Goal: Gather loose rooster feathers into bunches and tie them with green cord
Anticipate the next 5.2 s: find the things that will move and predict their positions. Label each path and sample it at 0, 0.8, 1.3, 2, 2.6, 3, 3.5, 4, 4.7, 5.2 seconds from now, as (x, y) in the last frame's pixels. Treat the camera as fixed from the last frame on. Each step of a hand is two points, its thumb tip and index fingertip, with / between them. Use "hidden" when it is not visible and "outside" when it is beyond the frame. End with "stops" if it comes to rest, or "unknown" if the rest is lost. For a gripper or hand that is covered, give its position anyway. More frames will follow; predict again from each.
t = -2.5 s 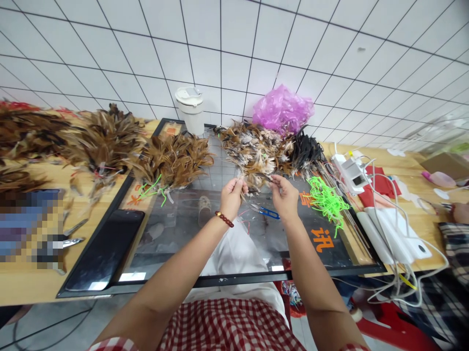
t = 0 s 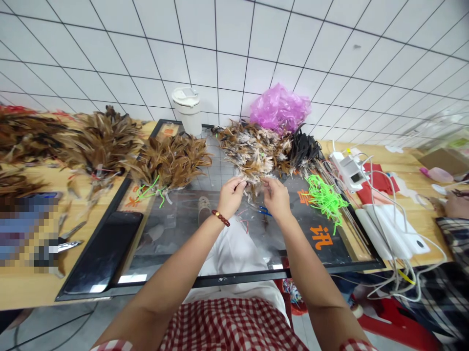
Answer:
brown rooster feather bunch: (252, 184) (250, 188) (250, 186) (249, 189) (254, 190) (254, 194) (240, 185) (239, 194) (246, 199) (246, 206)
left hand: (247, 182)/(249, 189) (248, 181)/(250, 187) (249, 181)/(251, 187) (246, 184)/(250, 189) (256, 186)/(255, 196) (259, 188)/(259, 194) (239, 173)/(238, 180) (236, 186)/(233, 192) (253, 204)/(245, 209) (250, 215)/(243, 218)
right hand: (264, 188)/(260, 180) (254, 189)/(256, 179) (258, 186)/(256, 178) (253, 192)/(251, 195) (260, 184)/(258, 180) (258, 186)/(257, 190) (251, 197)/(248, 197) (250, 196)/(246, 196) (250, 198)/(247, 198) (248, 200)/(244, 203)

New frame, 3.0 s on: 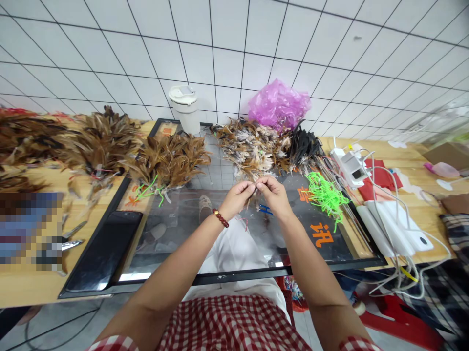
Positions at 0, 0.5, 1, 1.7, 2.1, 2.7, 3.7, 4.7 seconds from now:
brown rooster feather bunch: (253, 192) (239, 183) (238, 192) (245, 197) (245, 204) (249, 203) (245, 194) (241, 196)
left hand: (258, 186)/(258, 192) (237, 171)/(237, 178) (234, 183)/(232, 190) (252, 201)/(244, 207) (250, 212)/(243, 216) (251, 208)/(247, 213) (241, 193)/(243, 201) (238, 193)/(239, 200)
right hand: (258, 184)/(256, 187) (250, 195)/(248, 194) (249, 194)/(245, 194) (250, 196)/(247, 196) (247, 198)/(243, 201) (251, 195)/(249, 198) (251, 191)/(249, 185) (241, 197)/(241, 195)

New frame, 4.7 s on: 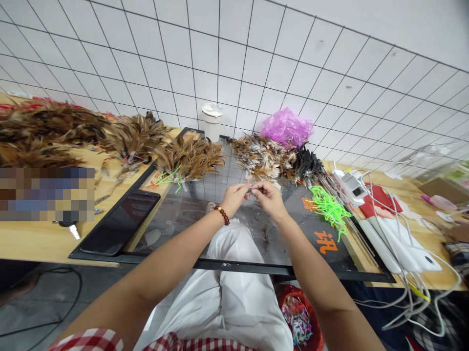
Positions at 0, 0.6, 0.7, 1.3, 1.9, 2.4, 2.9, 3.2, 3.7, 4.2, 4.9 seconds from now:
left hand: (249, 187)/(249, 195) (246, 185)/(246, 196) (246, 184)/(247, 196) (250, 184)/(249, 190) (249, 184)/(248, 191) (250, 181)/(249, 184) (252, 191)/(251, 196) (255, 190)/(251, 197) (259, 197)/(255, 205) (257, 189)/(254, 197) (253, 188)/(252, 190)
right hand: (251, 191)/(251, 190) (262, 182)/(263, 185) (259, 183)/(259, 183) (249, 190)/(248, 189) (251, 189)/(251, 190) (251, 188)/(251, 190) (258, 188)/(254, 190) (260, 186)/(258, 190) (257, 187)/(254, 190) (256, 189)/(255, 194) (254, 191)/(251, 190)

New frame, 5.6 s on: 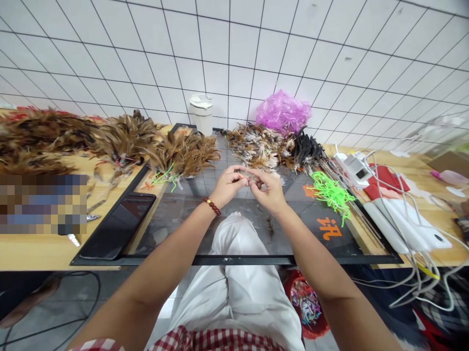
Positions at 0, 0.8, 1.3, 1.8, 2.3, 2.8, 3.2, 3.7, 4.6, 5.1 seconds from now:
brown rooster feather bunch: (246, 179) (246, 175) (244, 176) (245, 179) (248, 177) (248, 174) (249, 174) (245, 169) (245, 165) (202, 151)
left hand: (248, 180)/(248, 184) (246, 181)/(246, 182) (243, 178)/(246, 176) (245, 179)/(247, 179) (248, 184)/(247, 182) (247, 185)/(248, 185) (247, 185)/(247, 186) (246, 187)/(249, 187) (253, 180)/(246, 183) (201, 163)/(197, 169)
right hand: (252, 184)/(246, 172) (251, 182)/(256, 178) (246, 181)/(253, 182) (250, 177)/(250, 181) (256, 173)/(255, 180) (260, 172)/(260, 178) (260, 173)/(259, 178) (254, 173)/(254, 180) (247, 179)/(249, 186) (249, 180)/(247, 180)

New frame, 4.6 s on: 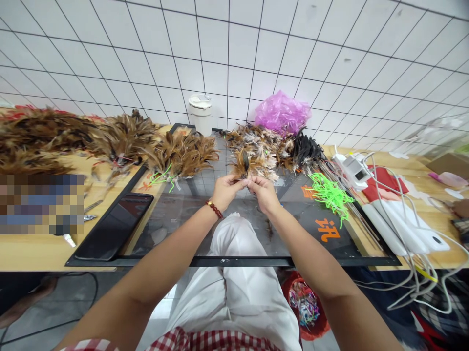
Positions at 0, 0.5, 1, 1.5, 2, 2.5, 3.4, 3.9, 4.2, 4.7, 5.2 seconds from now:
brown rooster feather bunch: (243, 166) (200, 151) (167, 146) (152, 140) (136, 134) (136, 134) hidden hidden hidden hidden hidden
blue thread snips: (279, 206) (279, 206) (279, 206) (279, 206) (279, 206) (279, 206) (279, 206) (279, 206) (279, 206) (271, 181) (300, 177)
left hand: (251, 181)/(244, 184) (199, 164)/(195, 169) (174, 159)/(162, 164) unknown
right hand: (245, 180)/(247, 187) (247, 180)/(245, 181) (241, 189)/(238, 191) (233, 199)/(230, 199) (233, 199)/(230, 200) (234, 199)/(232, 201) (269, 174)/(267, 174) (258, 185)/(263, 188) (264, 185)/(265, 186) (268, 185)/(267, 185) (300, 181)/(301, 180)

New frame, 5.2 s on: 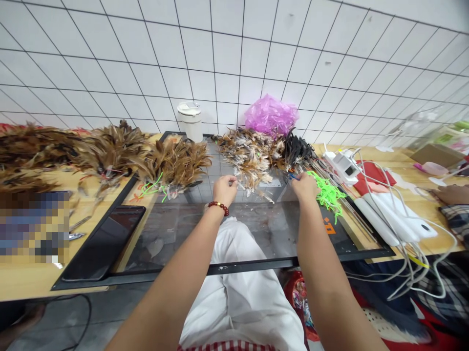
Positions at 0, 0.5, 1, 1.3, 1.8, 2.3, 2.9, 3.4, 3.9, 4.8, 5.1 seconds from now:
brown and white feather bunch: (243, 184) (242, 183) (250, 181) (250, 183) (247, 182) (240, 182) (218, 174) (224, 173) (225, 171) (247, 178) (250, 177)
dark loose feathers: hidden hidden hidden hidden hidden hidden (235, 163) (240, 189) (237, 190) (248, 184) (250, 183)
left hand: (235, 182)/(237, 181) (235, 180)/(237, 178) (247, 179)/(248, 178) (249, 183)/(249, 185) (245, 184)/(245, 180) (236, 171)/(236, 174) (216, 168)/(217, 171) (218, 167)/(218, 171) (212, 166)/(213, 171) unknown
right hand: (294, 180)/(294, 180) (262, 196)/(265, 196) (255, 174)/(258, 179) (255, 174)/(257, 179) (249, 184)/(245, 183) (247, 181)/(244, 184) (235, 171)/(235, 173) (245, 183)/(246, 175) (242, 186)/(244, 190) (254, 180)/(252, 180) (258, 176)/(256, 175)

